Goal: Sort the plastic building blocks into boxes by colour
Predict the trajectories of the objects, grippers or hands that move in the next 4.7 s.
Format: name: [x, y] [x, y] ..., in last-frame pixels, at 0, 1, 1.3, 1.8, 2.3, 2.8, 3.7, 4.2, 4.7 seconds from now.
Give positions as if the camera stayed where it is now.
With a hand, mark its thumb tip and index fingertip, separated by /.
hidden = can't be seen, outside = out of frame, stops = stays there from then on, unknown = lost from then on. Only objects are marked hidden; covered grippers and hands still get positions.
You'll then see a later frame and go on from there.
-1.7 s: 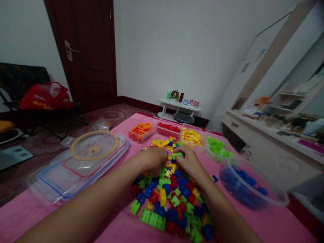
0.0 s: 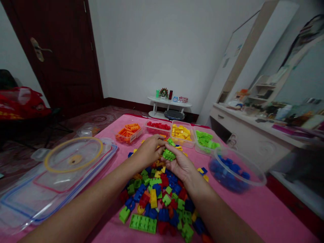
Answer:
handful of yellow blocks: hidden hidden hidden [176, 154] [176, 148] [173, 146] [170, 149] [167, 151] [160, 151]
left hand: [164, 147]/[169, 147] [162, 150]/[164, 147] [161, 152]/[165, 149] [162, 154]/[165, 152] [164, 149]/[167, 143] [161, 148]/[164, 143] [158, 153]/[159, 150] unknown
right hand: [167, 144]/[166, 143] [177, 154]/[172, 145] [181, 159]/[176, 148] [179, 158]/[173, 151] [178, 143]/[173, 139] [171, 149]/[171, 141] [173, 161]/[169, 157] [165, 152]/[162, 142] [174, 138]/[171, 140]

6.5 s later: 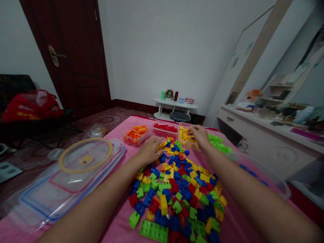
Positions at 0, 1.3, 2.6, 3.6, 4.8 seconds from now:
left hand: [163, 150]/[163, 139] [153, 147]/[155, 144] [158, 150]/[158, 149] [153, 157]/[156, 154] [165, 163]/[170, 155]
right hand: [186, 131]/[184, 132] [184, 146]/[180, 145] [219, 140]/[213, 138] [217, 184]/[205, 170] [184, 178]/[176, 177]

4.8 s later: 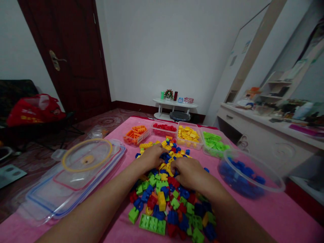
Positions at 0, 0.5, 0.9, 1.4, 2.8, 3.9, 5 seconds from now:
handful of blue blocks: hidden hidden hidden [155, 144] [162, 139] hidden hidden
left hand: [163, 161]/[169, 153] [159, 161]/[163, 153] [157, 159]/[163, 153] [159, 150]/[161, 148] [161, 128]/[168, 131] [195, 180]/[199, 167] [177, 163]/[180, 160]
right hand: [181, 175]/[174, 174] [188, 164]/[186, 162] [184, 178]/[182, 174] [177, 173]/[170, 172] [174, 150]/[171, 147] [231, 156]/[230, 148] [192, 157]/[191, 156]

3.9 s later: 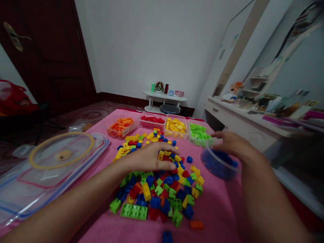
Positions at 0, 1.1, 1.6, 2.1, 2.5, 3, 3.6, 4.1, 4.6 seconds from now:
left hand: [176, 168]/[181, 155] [162, 153]/[164, 150] [133, 142]/[139, 138] [153, 137]/[155, 132] [159, 138]/[159, 132] [159, 138]/[161, 133] [146, 138]/[149, 132] [127, 140]/[132, 137] [127, 125]/[131, 125]
right hand: [212, 144]/[212, 137] [177, 147]/[176, 146] [170, 152]/[163, 143] [166, 144]/[164, 137] [163, 140]/[162, 138] [168, 134]/[169, 134] [162, 136]/[161, 133] [163, 149]/[160, 148] [99, 180]/[109, 165]

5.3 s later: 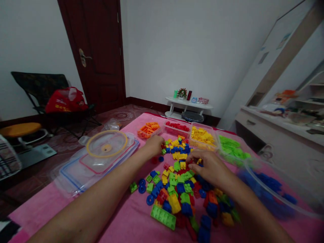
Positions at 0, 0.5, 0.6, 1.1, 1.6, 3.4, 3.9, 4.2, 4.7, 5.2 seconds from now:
handful of red blocks: hidden hidden hidden [187, 165] [201, 152] [205, 158] [212, 155] [197, 131] hidden hidden
left hand: [161, 151]/[164, 147] [166, 166]/[170, 166] [165, 170]/[169, 168] [181, 150]/[178, 151] [185, 140]/[187, 142] unknown
right hand: [192, 166]/[187, 166] [189, 170]/[180, 161] [187, 171]/[182, 165] [192, 164]/[193, 164] [205, 142]/[198, 144] [207, 145]/[201, 145] [215, 143]/[208, 141] [200, 123]/[194, 124] [185, 114]/[180, 121] [181, 136]/[181, 136]

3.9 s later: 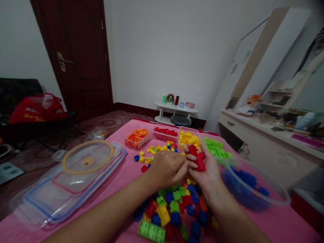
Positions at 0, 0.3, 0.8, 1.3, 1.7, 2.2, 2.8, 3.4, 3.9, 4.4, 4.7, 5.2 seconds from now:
handful of red blocks: [196, 159] [183, 136] hidden hidden hidden hidden hidden hidden hidden hidden hidden hidden
handful of orange blocks: hidden hidden hidden hidden hidden hidden hidden hidden hidden [159, 147] [127, 130] hidden
left hand: [184, 169]/[185, 168] [174, 167]/[170, 153] [175, 166]/[171, 153] [174, 166]/[171, 154] [169, 158]/[166, 161] [165, 158]/[163, 162] [166, 158]/[163, 161] [166, 159]/[164, 162] [168, 157]/[168, 158] [161, 140]/[165, 140] [126, 121]/[127, 123] [123, 118]/[133, 117]
right hand: [199, 147]/[192, 145] [186, 128]/[180, 129] [171, 119]/[167, 126] [169, 141]/[169, 142] [172, 148]/[172, 148] [171, 145]/[166, 141] [170, 144]/[167, 141] [180, 157]/[177, 155] [178, 154]/[177, 150] [173, 148]/[173, 142] [174, 147]/[174, 141] [157, 162]/[156, 154]

